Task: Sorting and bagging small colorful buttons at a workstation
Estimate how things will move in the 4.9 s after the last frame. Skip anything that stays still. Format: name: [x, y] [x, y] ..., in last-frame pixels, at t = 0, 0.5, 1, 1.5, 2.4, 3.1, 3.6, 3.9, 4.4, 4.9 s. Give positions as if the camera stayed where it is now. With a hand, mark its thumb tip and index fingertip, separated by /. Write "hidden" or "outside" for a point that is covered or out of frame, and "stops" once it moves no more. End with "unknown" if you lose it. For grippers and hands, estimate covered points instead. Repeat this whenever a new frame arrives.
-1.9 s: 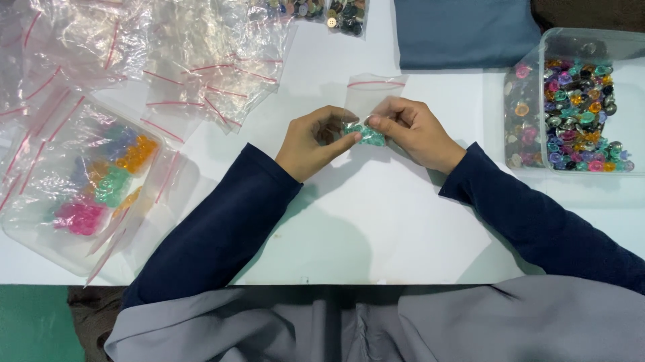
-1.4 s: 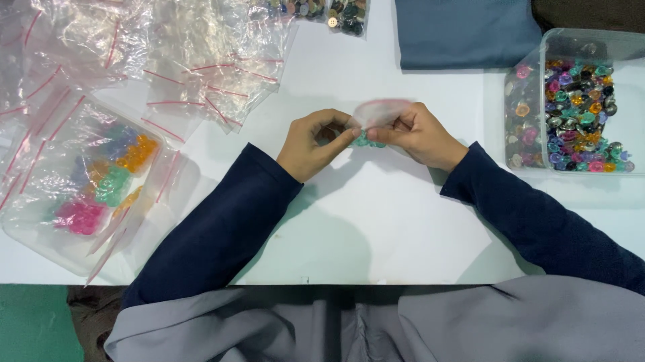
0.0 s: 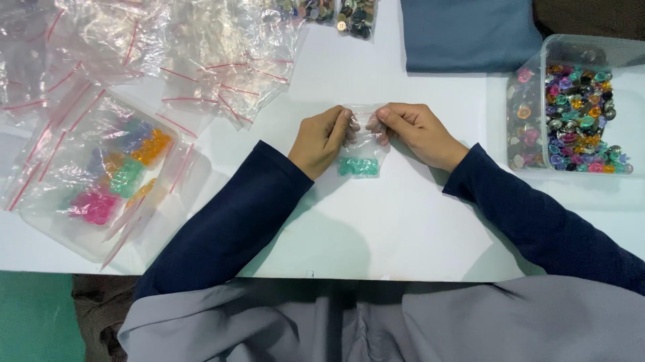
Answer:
small zip bag of green buttons: [361, 143] [350, 142] [221, 183] [3, 180] [100, 194] [94, 202] [109, 207] stops
left hand: [348, 109]/[353, 127] [334, 111]/[344, 134] [160, 198]/[180, 200] outside [82, 221]/[64, 225] [75, 230]/[23, 203] [112, 246]/[77, 227] [261, 213]/[250, 201] [351, 183]/[348, 170] [559, 126]/[574, 106]
right hand: [380, 109]/[372, 128] [369, 110]/[363, 134] [230, 213]/[213, 195] [0, 203]/[14, 192] [88, 214]/[90, 199] [94, 213]/[87, 198] [54, 207]/[69, 201] [243, 204]/[240, 191] [364, 187]/[362, 165] [584, 130]/[597, 99]

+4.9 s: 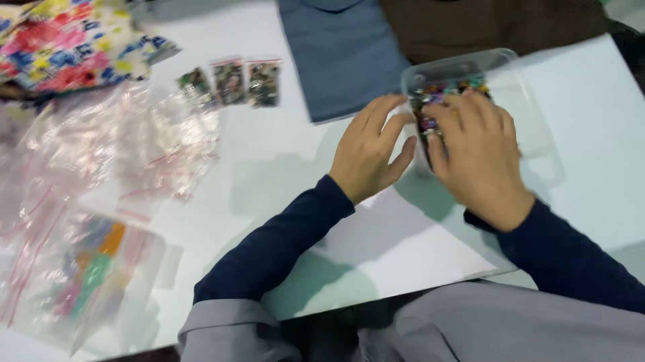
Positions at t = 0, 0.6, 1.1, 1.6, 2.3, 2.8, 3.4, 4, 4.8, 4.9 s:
translucent purple button: hidden hidden hidden hidden hidden [378, 115] [325, 155] hidden hidden hidden
translucent purple button: hidden hidden hidden hidden hidden [459, 101] [349, 150] stops
left hand: [413, 135]/[410, 118] [449, 166]/[446, 95] [444, 106]/[449, 93] [450, 108]/[458, 98] [452, 127]/[451, 115] [374, 117]/[385, 108] [326, 160]/[328, 152] [323, 152]/[325, 145] [359, 141]/[360, 123] [388, 135]/[389, 122]
right hand: [432, 133]/[429, 108] [451, 158]/[462, 101] [485, 120]/[477, 103] [483, 123]/[480, 109] [473, 134]/[467, 114] [470, 106]/[459, 92] [344, 154]/[344, 146] [344, 150]/[345, 142] [378, 147]/[367, 132] [416, 120]/[401, 105]

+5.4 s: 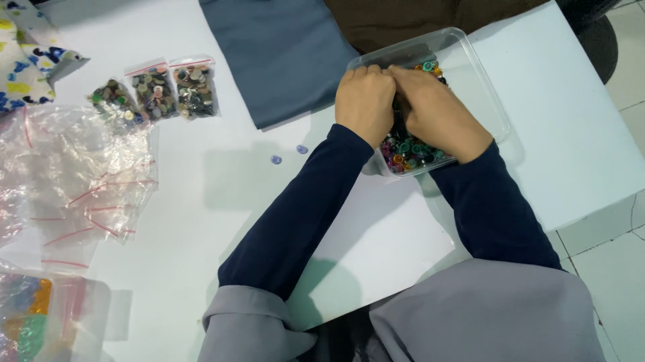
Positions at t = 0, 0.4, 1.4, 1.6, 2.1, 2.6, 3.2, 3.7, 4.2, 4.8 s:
translucent purple button: hidden hidden hidden hidden hidden hidden hidden [225, 175] [208, 186] [213, 188]
translucent purple button: hidden hidden hidden hidden hidden hidden [391, 104] [251, 173] [223, 177] [227, 179]
left hand: [376, 93]/[384, 92] [375, 98]/[375, 108] [369, 100]/[382, 109] [373, 98]/[391, 89] [384, 115]/[388, 116] [381, 119]/[384, 119] [353, 112]/[339, 117] [235, 170]/[236, 160] [223, 182]/[220, 175] [228, 185]/[226, 172]
right hand: [415, 104]/[384, 76] [414, 106]/[387, 84] [419, 92]/[409, 82] [419, 118]/[410, 108] [418, 113]/[407, 110] [420, 113]/[407, 108] [389, 106]/[390, 81] [269, 176]/[259, 165] [233, 176]/[236, 165] [236, 179]/[241, 165]

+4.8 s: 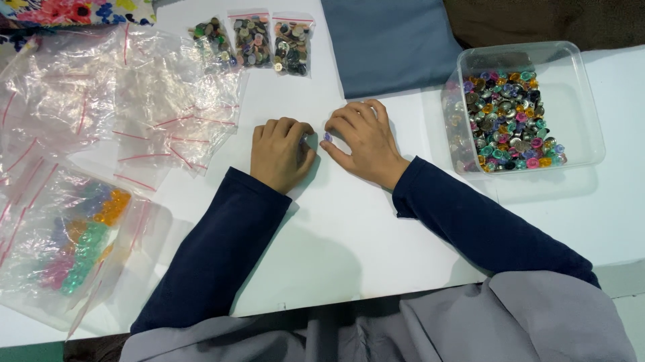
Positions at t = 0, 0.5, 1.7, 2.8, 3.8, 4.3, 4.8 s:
translucent purple button: hidden [354, 131] [378, 126] stops
translucent purple button: [328, 137] [344, 131] stops
translucent purple button: hidden hidden hidden hidden [425, 103] [364, 145] hidden
translucent purple button: hidden hidden hidden hidden [541, 93] [384, 134] [393, 132]
left hand: [306, 147]/[308, 134] [322, 150]/[314, 131] [325, 141]/[328, 121] [453, 94]/[464, 104] [426, 112]/[423, 101] [366, 146]/[350, 140] [369, 146]/[359, 121]
right hand: [320, 142]/[328, 130] [352, 136]/[356, 127] [390, 129]/[388, 111] [512, 128]/[501, 119] [556, 96]/[549, 85] [390, 142]/[387, 134] [391, 136]/[392, 118]

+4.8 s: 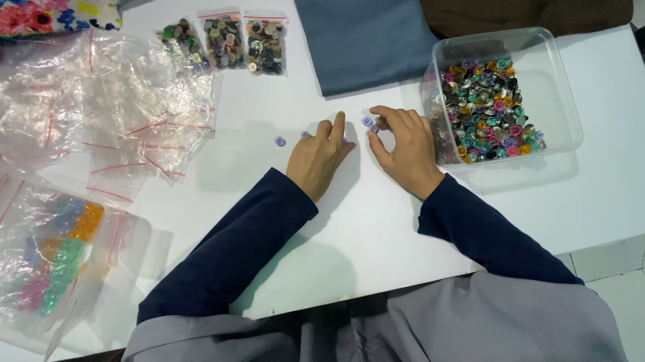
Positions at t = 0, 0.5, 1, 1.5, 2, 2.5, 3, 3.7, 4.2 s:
translucent purple button: hidden hidden hidden hidden hidden hidden [471, 81] [482, 87] [316, 148]
translucent purple button: hidden hidden hidden hidden hidden hidden hidden [525, 77] [461, 95]
left hand: [351, 144]/[339, 119] [351, 139]/[339, 118] [391, 124]/[391, 101] [463, 102]/[489, 65] [447, 86]/[450, 84] [472, 93]/[473, 94] [477, 83]/[478, 77] [493, 75]/[485, 69] [320, 156]/[328, 129]
right hand: [372, 133]/[371, 114] [367, 131]/[365, 115] [415, 140]/[410, 122] [508, 96]/[493, 73] [505, 94]/[499, 76] [538, 78]/[522, 63] [519, 78]/[519, 62] [520, 82]/[514, 63] [457, 99]/[457, 87]

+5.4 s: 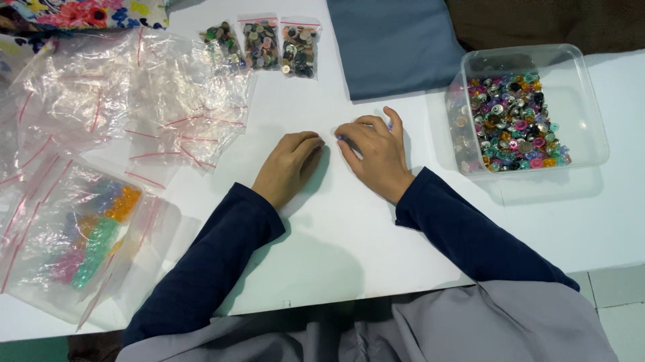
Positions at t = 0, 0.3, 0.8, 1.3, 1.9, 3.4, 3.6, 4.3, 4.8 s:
translucent purple button: [341, 138] [346, 141] hidden hidden [328, 151] hidden hidden [342, 147] [342, 147]
left hand: [319, 151]/[321, 142] [319, 153]/[323, 144] [319, 155]/[328, 144] [317, 155]/[324, 142] [321, 155]/[323, 145] [315, 149]/[319, 140] [315, 147]/[321, 142] [317, 146]/[322, 132] [490, 142]/[487, 115]
right hand: [339, 141]/[338, 135] [338, 145]/[342, 137] [346, 145]/[337, 133] [351, 145]/[339, 133] [343, 150]/[340, 135] [345, 151]/[336, 140] [345, 150]/[337, 139] [391, 143]/[391, 124] [519, 154]/[530, 92]

